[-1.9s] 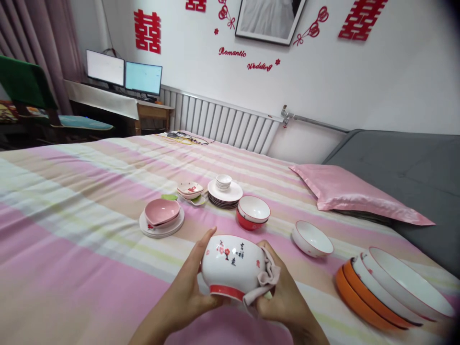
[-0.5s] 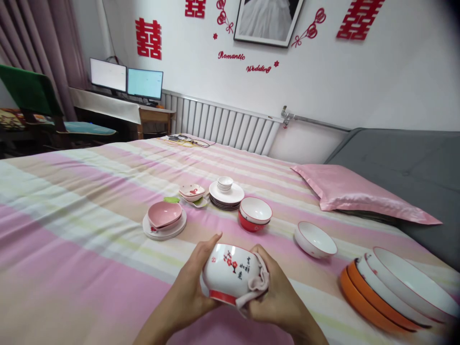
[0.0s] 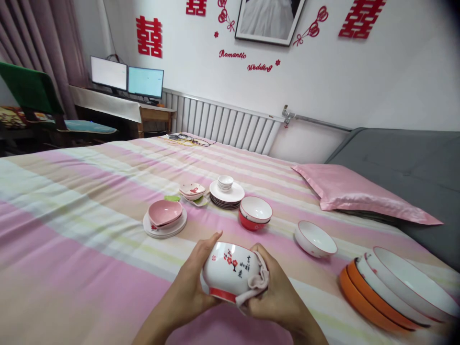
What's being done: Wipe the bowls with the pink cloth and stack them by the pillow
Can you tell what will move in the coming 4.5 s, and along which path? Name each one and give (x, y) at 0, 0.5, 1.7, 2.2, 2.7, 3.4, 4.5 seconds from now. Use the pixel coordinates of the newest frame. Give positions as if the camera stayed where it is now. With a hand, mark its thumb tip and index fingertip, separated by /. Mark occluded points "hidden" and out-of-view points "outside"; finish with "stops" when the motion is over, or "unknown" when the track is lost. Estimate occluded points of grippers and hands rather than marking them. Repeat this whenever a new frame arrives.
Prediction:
white bowl with red foot and flower print: (231, 271) (240, 246) (225, 259) (231, 287) (232, 267) (241, 265) (234, 264)
pink cloth: (257, 281) (261, 268) (260, 249) (237, 241) (247, 250) (249, 263) (261, 254)
left hand: (231, 294)/(222, 232) (228, 264)/(213, 232) (218, 259)/(215, 238) (229, 258)/(228, 260) (233, 279)/(227, 250) (248, 277)/(231, 245) (228, 287)/(224, 241)
right hand: (243, 297)/(251, 271) (241, 277)/(259, 257) (263, 256)/(275, 242) (244, 257)/(232, 254) (249, 270)/(238, 252) (245, 262)/(238, 247) (255, 249)/(261, 242)

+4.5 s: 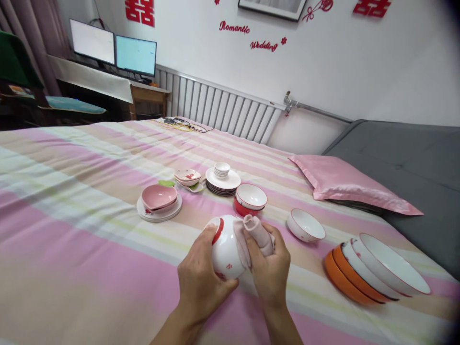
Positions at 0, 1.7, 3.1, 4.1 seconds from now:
pink cloth: (253, 238) hidden (253, 246) (249, 256)
left hand: (220, 268)/(217, 226) (219, 276)/(242, 245) (217, 271)/(241, 244) (213, 275)/(239, 242)

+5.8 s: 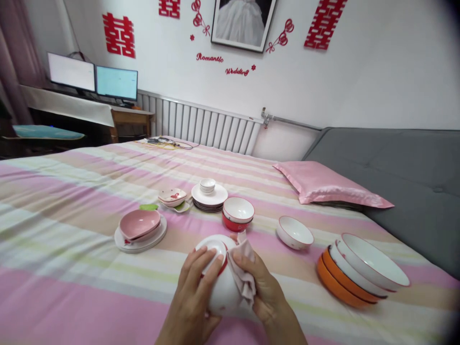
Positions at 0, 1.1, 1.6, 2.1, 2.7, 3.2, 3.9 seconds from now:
white bowl with red foot and flower print: (219, 272) (201, 281) (206, 302) (198, 322) (217, 264) (202, 285) (208, 309)
pink cloth: (244, 268) (238, 271) (238, 284) (213, 305) (252, 271) (241, 275) (230, 301)
left hand: (211, 290)/(224, 258) (172, 251)/(182, 269) (189, 260)/(198, 281) (208, 276)/(191, 311) (184, 254)/(199, 259) (170, 252)/(185, 261) (204, 267)/(202, 301)
right hand: (236, 252)/(233, 235) (225, 294)/(226, 231) (219, 331)/(220, 241) outside/(198, 260) (245, 259)/(230, 235) (225, 302)/(223, 238) (211, 344)/(213, 249)

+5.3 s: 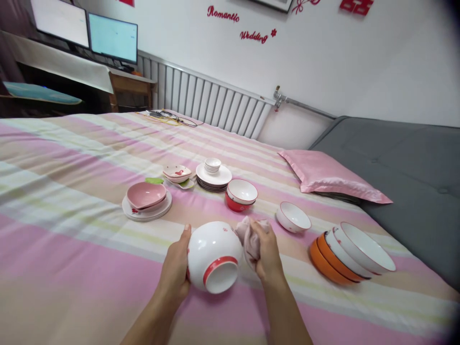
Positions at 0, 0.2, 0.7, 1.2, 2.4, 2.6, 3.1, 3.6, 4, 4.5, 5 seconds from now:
white bowl with red foot and flower print: (214, 256) (217, 250) (217, 250) (204, 231) (197, 232) (196, 232) (201, 234) (202, 236) (199, 224) (197, 221) (213, 233)
pink cloth: (249, 239) (247, 232) (224, 225) (188, 249) (218, 233) (215, 243) (251, 223) (224, 217) (223, 216) (219, 219) (222, 221)
left hand: (193, 224)/(202, 240) (198, 224)/(208, 229) (205, 228)/(216, 225) (180, 230)/(192, 233) (173, 226)/(188, 216) (171, 225)/(186, 216) (175, 226)/(186, 220) (180, 226)/(200, 219) (169, 223)/(191, 207) (194, 227)/(210, 215) (225, 253)/(232, 265)
right hand: (254, 223)/(257, 231) (253, 232)/(257, 231) (229, 236)/(221, 224) (210, 267)/(182, 266) (228, 248)/(213, 245) (228, 253)/(214, 256) (256, 229)/(251, 213) (231, 236)/(221, 213) (222, 240)/(223, 212) (218, 244)/(218, 217) (231, 240)/(219, 221)

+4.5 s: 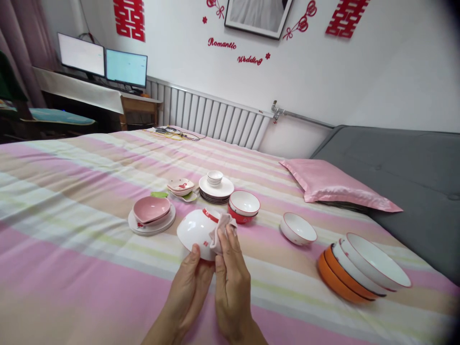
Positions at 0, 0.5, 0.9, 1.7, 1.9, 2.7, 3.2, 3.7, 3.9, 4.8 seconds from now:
white bowl with red foot and flower print: (201, 235) (216, 247) (215, 250) (216, 269) stops
pink cloth: (222, 233) (225, 234) (223, 238) (217, 241) stops
left hand: (198, 241)/(213, 229) (229, 267)/(235, 280) (230, 268)/(237, 276) (219, 254)/(221, 270) (219, 254)/(221, 275) stops
right hand: (222, 258)/(221, 231) (234, 254)/(222, 235) (231, 255)/(216, 239) (226, 258)/(211, 241) stops

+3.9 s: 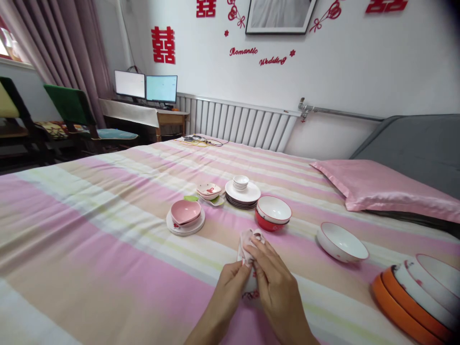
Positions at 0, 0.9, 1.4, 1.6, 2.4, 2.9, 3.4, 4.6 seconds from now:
left hand: (255, 259)/(252, 281) (257, 260)/(254, 281) (257, 260)/(254, 281) (257, 259)/(253, 281) (257, 260)/(251, 282) (256, 258)/(249, 283) (256, 259)/(250, 282) (249, 276)/(250, 280)

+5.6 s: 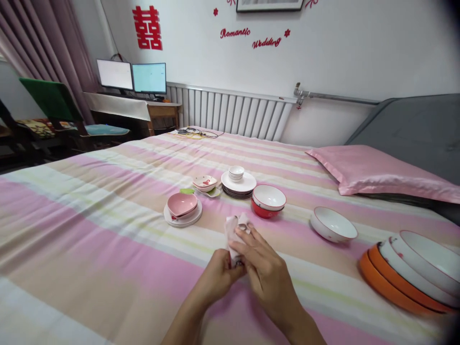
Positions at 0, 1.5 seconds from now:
white bowl with red foot and flower print: (238, 253) (266, 245)
left hand: (250, 268)/(243, 274) (276, 286)/(281, 292)

